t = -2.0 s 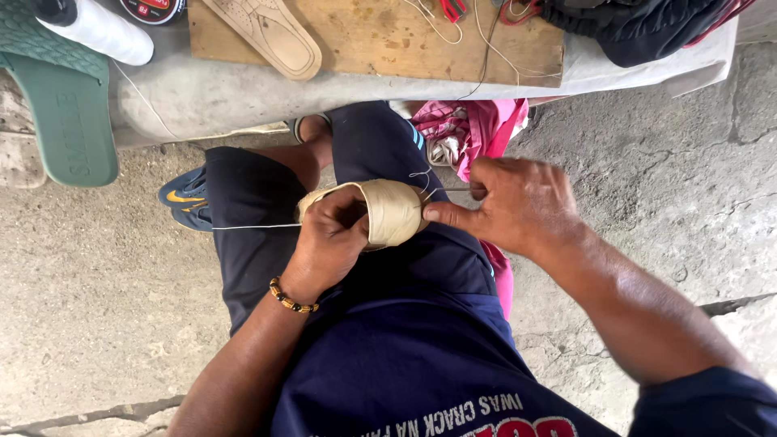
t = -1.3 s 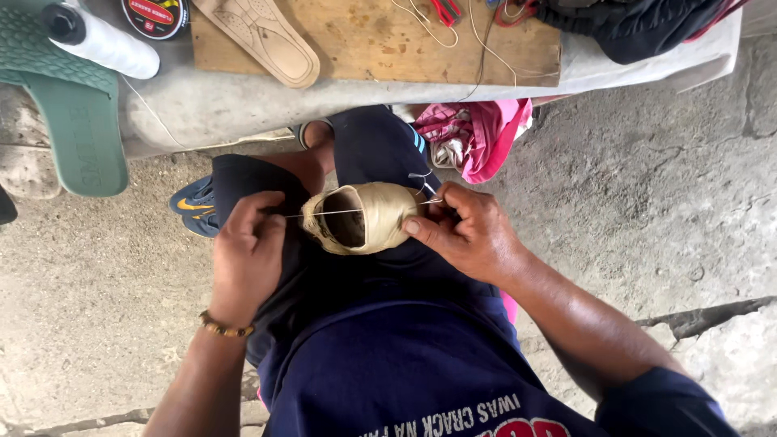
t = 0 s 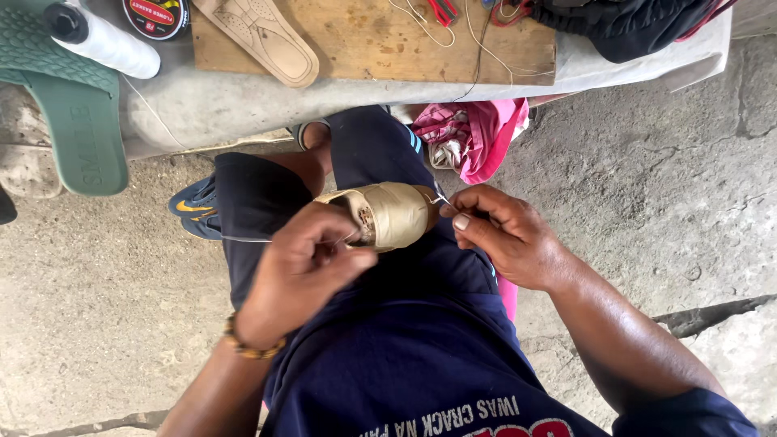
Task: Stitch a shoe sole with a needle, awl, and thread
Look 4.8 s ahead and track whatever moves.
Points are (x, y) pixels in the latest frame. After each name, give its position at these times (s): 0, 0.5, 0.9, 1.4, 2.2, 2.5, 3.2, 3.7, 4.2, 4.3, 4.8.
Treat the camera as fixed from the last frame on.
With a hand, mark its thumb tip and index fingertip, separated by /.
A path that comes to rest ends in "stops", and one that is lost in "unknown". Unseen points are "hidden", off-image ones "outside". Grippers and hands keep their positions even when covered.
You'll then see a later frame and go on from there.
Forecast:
beige leather shoe: (379, 216) (375, 212) (376, 211) (373, 213) (372, 205) (370, 202) (364, 211) (370, 199) stops
stitching awl: (449, 205) (452, 207) (459, 207) (448, 206) (466, 221) (472, 227) (468, 205) (465, 191) (430, 207) stops
white stitching thread: (435, 199) (436, 200) (440, 199) (432, 206) (423, 178) (423, 179) (344, 221) (421, 174) (414, 182) stops
left hand: (370, 258)/(352, 242) (394, 240)/(373, 246) (397, 239)/(376, 246) (398, 239)/(376, 247) (395, 235)/(372, 248) (392, 227)/(368, 241) (319, 234)/(297, 270) (399, 212)/(384, 211) (395, 218)/(389, 205) stops
right hand: (458, 219)/(450, 216) (464, 211)/(448, 202) (468, 209)/(453, 203) (458, 207)/(448, 202) (490, 179)/(474, 154) (458, 181)/(424, 161) (402, 201)/(440, 191) (458, 193)/(446, 180) (464, 223)/(435, 199) (466, 224)/(434, 197) (476, 221)/(438, 201)

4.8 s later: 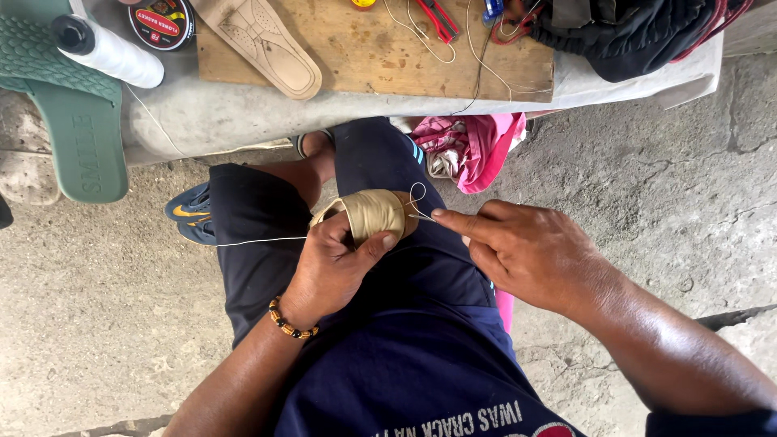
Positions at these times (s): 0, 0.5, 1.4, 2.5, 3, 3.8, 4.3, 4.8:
stitching awl: (431, 218) (414, 217) (424, 209) (436, 206) (522, 171) (440, 205) (438, 213) (453, 212)
white stitching thread: (416, 197) (415, 200) (327, 261) (418, 200) (454, 193) (420, 211) stops
left hand: (397, 230)/(392, 221) (396, 231)/(391, 225) (319, 267)/(328, 268) (374, 229)/(384, 212) (392, 221)/(384, 203) (317, 237)/(301, 218) (390, 255)/(363, 234) (390, 248)/(375, 235)
right hand: (475, 237)/(437, 216) (455, 230)/(416, 216) (450, 213)/(436, 206) (412, 221)/(460, 216) (496, 192)/(505, 211) (446, 215)/(436, 208) (455, 216)/(439, 209) (472, 216)/(458, 210)

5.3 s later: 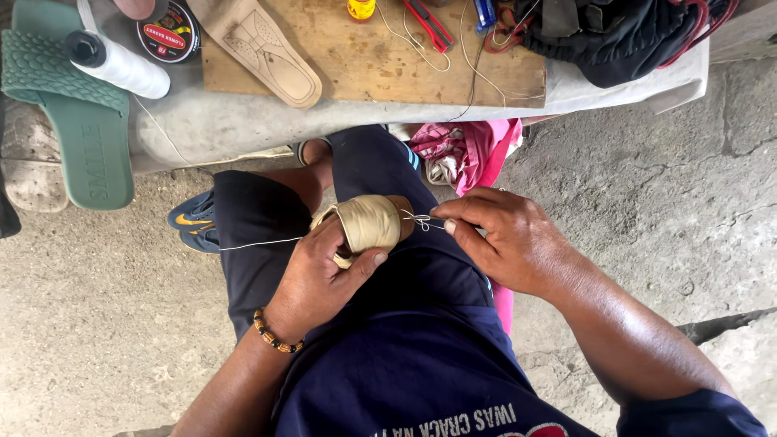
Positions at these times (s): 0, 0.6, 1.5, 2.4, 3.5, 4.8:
white stitching thread: (419, 221) (419, 220) (421, 212) (419, 210) (422, 188) (263, 246)
left hand: (385, 249)/(371, 236) (385, 248)/(373, 235) (385, 236)/(379, 237) (385, 239)/(379, 240) (396, 238)/(392, 220) (347, 239)/(327, 256)
right hand: (447, 221)/(433, 213) (451, 220)/(439, 213) (443, 215)/(430, 205) (445, 212)/(430, 203) (493, 194)/(479, 152) (427, 203)/(434, 183)

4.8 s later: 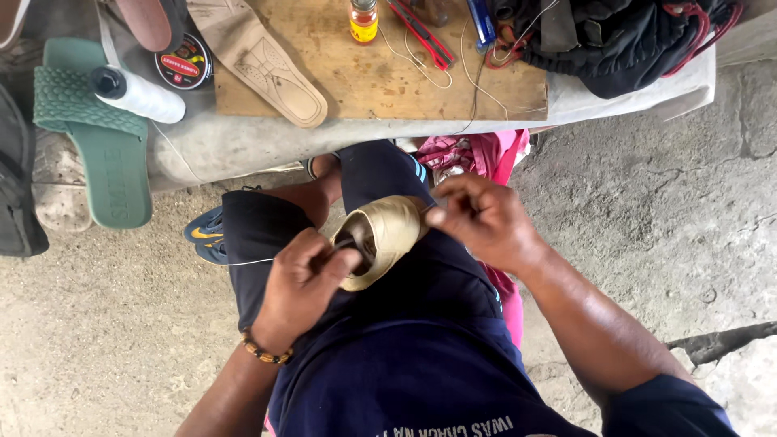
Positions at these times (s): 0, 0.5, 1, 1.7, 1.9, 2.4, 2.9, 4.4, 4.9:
beige leather shoe: (379, 238) (364, 270) (389, 234) (388, 226) (388, 226) (389, 223) (386, 225) (380, 234) (385, 233)
stitching awl: hidden (478, 193) (440, 227) (438, 235) (439, 234) (432, 227) (414, 225) (453, 202) (450, 208)
white stitching thread: (270, 260) (425, 202) (438, 199) (426, 196) (425, 196) (426, 192) (422, 190) (421, 193) (428, 199)
left hand: (351, 252)/(331, 269) (384, 245)/(382, 232) (396, 238)/(398, 226) (402, 235)/(401, 228) (402, 236)/(400, 229) (410, 237)/(408, 228) (409, 238)/(403, 229) (372, 234)/(379, 229) (389, 227)/(390, 211)
right hand: (429, 215)/(436, 194) (480, 221)/(460, 215) (466, 249)/(440, 214) (473, 255)/(444, 229) (476, 253)/(445, 227) (475, 243)/(435, 222) (446, 236)/(415, 225) (417, 211)/(476, 214) (422, 232)/(443, 227)

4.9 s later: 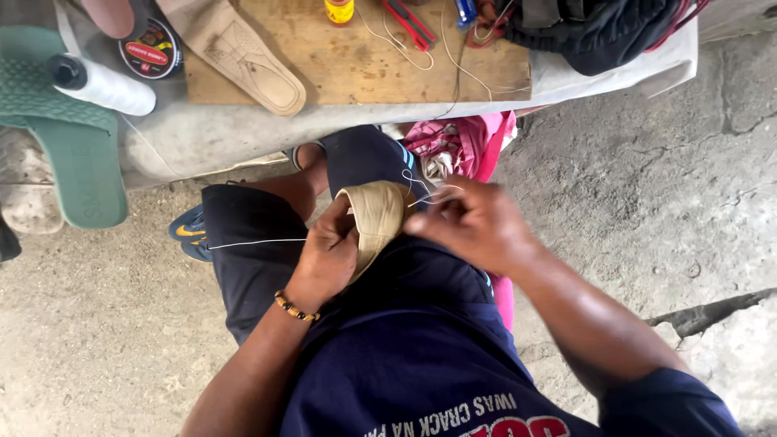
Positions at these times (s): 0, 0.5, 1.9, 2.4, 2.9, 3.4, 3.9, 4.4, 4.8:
beige leather shoe: (373, 223) (358, 232) (370, 242) (377, 242) (377, 243) (376, 243) (365, 225) (361, 224) (352, 231)
stitching awl: (438, 195) (435, 201) (424, 200) (433, 209) (431, 213) (434, 223) hidden hidden hidden
white stitching thread: (415, 187) (324, 233) (414, 192) (421, 202) (421, 212) (420, 219) (402, 180) (399, 166) (338, 239)
left hand: (377, 217)/(377, 201) (282, 246)/(284, 228) (380, 225)/(388, 226) (383, 241)/(391, 236) (384, 239)/(393, 232) (385, 237)/(393, 233) (376, 217)/(382, 218) (373, 198)/(376, 203) (325, 248)/(316, 281)
right hand: (410, 220)/(431, 215) (432, 210)/(428, 204) (433, 210)/(423, 201) (444, 209)/(430, 202) (447, 214)/(433, 207) (447, 223)/(431, 221) (427, 193)/(411, 159) (416, 164)/(409, 159) (373, 194)/(414, 186)

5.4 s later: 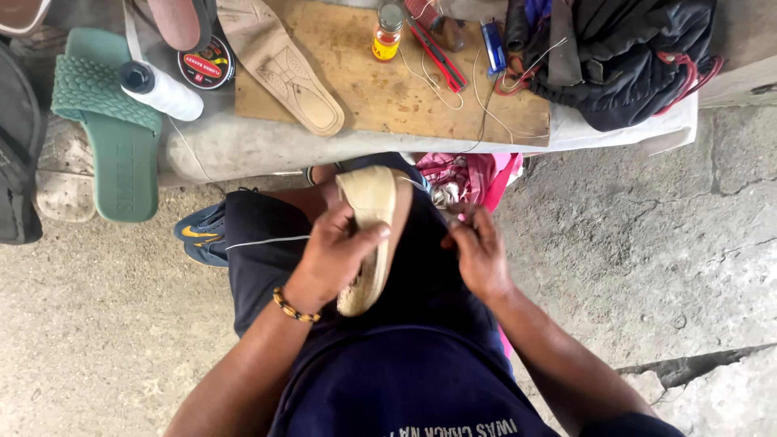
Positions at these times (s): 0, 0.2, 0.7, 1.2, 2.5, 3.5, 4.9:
beige leather shoe: (370, 239) (360, 230) (361, 228) (362, 217) (355, 200) (354, 206) (356, 215)
stitching awl: (454, 215) (452, 217) (420, 195) (405, 162) (390, 154) (389, 151) hidden
white stitching thread: (415, 186) (405, 176) (266, 232) (271, 220) (270, 201) (336, 190) (288, 195)
left hand: (392, 222)/(382, 220) (366, 209)/(365, 197) (370, 193)/(366, 183) (369, 181)/(363, 166) (375, 171)/(370, 166) (339, 193)/(325, 194) (356, 185)/(357, 163)
right hand: (451, 222)/(447, 209) (458, 222)/(445, 216) (443, 219)/(423, 196) (415, 170)/(396, 150) (424, 144)/(401, 157) (411, 144)/(392, 153) (371, 182)/(410, 164)

